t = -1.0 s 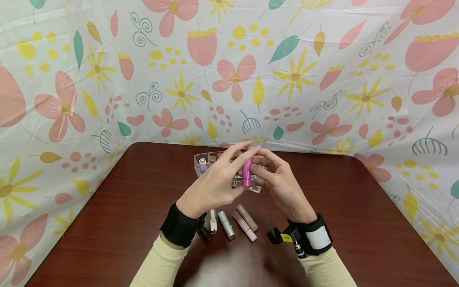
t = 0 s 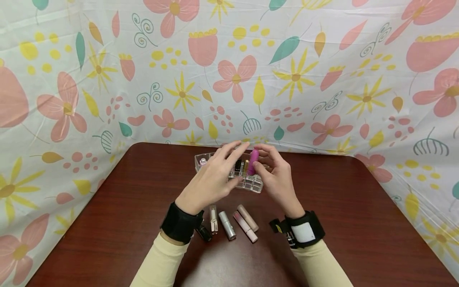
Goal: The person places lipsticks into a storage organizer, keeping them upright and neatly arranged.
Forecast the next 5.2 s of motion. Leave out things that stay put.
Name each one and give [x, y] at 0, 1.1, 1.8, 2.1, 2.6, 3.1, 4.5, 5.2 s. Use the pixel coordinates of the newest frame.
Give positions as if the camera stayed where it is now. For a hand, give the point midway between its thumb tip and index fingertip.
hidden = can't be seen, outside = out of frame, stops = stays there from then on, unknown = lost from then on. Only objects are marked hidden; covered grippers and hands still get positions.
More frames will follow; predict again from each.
magenta lip balm tube: [253, 162] [263, 168] stops
left hand: [252, 161] [219, 168] unknown
right hand: [261, 155] [270, 163] [270, 165] [271, 165] [271, 167] [273, 166] [260, 185] [254, 202]

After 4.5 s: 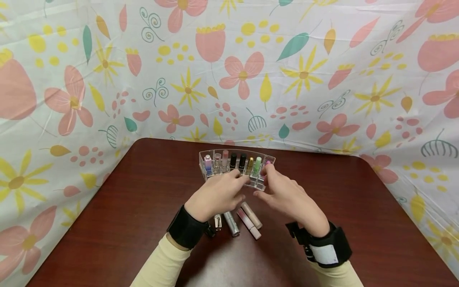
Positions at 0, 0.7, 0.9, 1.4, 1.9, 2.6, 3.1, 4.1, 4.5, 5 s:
beige lipstick tube: [252, 215] [252, 215] [252, 215] [252, 216] [252, 217] [251, 190] [252, 171] [249, 169] stops
left hand: [253, 190] [251, 204] [249, 209] [248, 210] [250, 211] [250, 189] [248, 171] [247, 170] [247, 170] [247, 163]
right hand: [265, 184] [258, 200] [259, 203] [259, 201] [257, 206] [262, 188] [261, 173] [260, 172] [260, 171] [252, 169]

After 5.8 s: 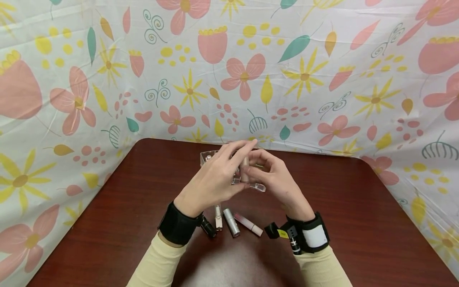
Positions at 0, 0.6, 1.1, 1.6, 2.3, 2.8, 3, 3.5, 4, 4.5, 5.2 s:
beige lipstick tube: [245, 169] [246, 170] [245, 171] [244, 171] [232, 163] [228, 166] [224, 166] [214, 168] [212, 171] stops
left hand: [261, 165] [263, 165] [263, 166] [260, 165] [243, 158] [219, 160] [218, 165] stops
right hand: [251, 163] [254, 157] [253, 159] [252, 159] [241, 160] [232, 162] [228, 161] [218, 164] [216, 169] [216, 167] [219, 164]

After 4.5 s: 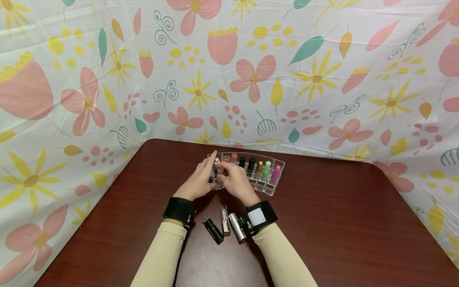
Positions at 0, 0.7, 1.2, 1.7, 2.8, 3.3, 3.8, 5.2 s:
pale pink gradient lip gloss tube: [261, 235] [261, 235] [261, 235] [261, 235] [261, 235] [261, 235] [274, 228] [272, 201]
left hand: [224, 167] [225, 167] [232, 152] [254, 163] [274, 185] [272, 196] [268, 209] [261, 196]
right hand: [223, 170] [227, 166] [246, 155] [263, 163] [277, 188] [275, 206] [274, 215] [273, 198]

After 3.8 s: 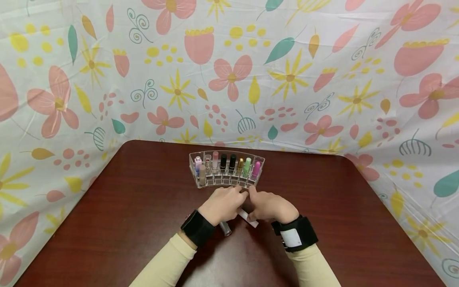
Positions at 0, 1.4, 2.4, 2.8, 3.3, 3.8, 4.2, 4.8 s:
pale pink gradient lip gloss tube: [247, 216] [240, 190] [233, 163] [233, 165] [234, 167] [233, 167] [232, 166] [229, 161]
left hand: [249, 203] [241, 191] [231, 165] [231, 166] [231, 168] [231, 169] [230, 166] [232, 153]
right hand: [255, 209] [252, 192] [248, 165] [243, 168] [243, 169] [243, 169] [240, 168] [233, 160]

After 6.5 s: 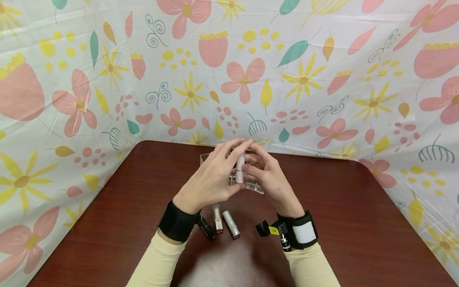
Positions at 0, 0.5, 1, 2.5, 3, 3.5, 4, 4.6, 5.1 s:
pale pink gradient lip gloss tube: [240, 167] [239, 168] [237, 167] [230, 165] [230, 169] [221, 171] stops
left hand: [254, 163] [253, 162] [252, 163] [231, 155] [222, 166] stops
right hand: [249, 154] [246, 155] [248, 153] [239, 157] [238, 162] [229, 164] [227, 168] stops

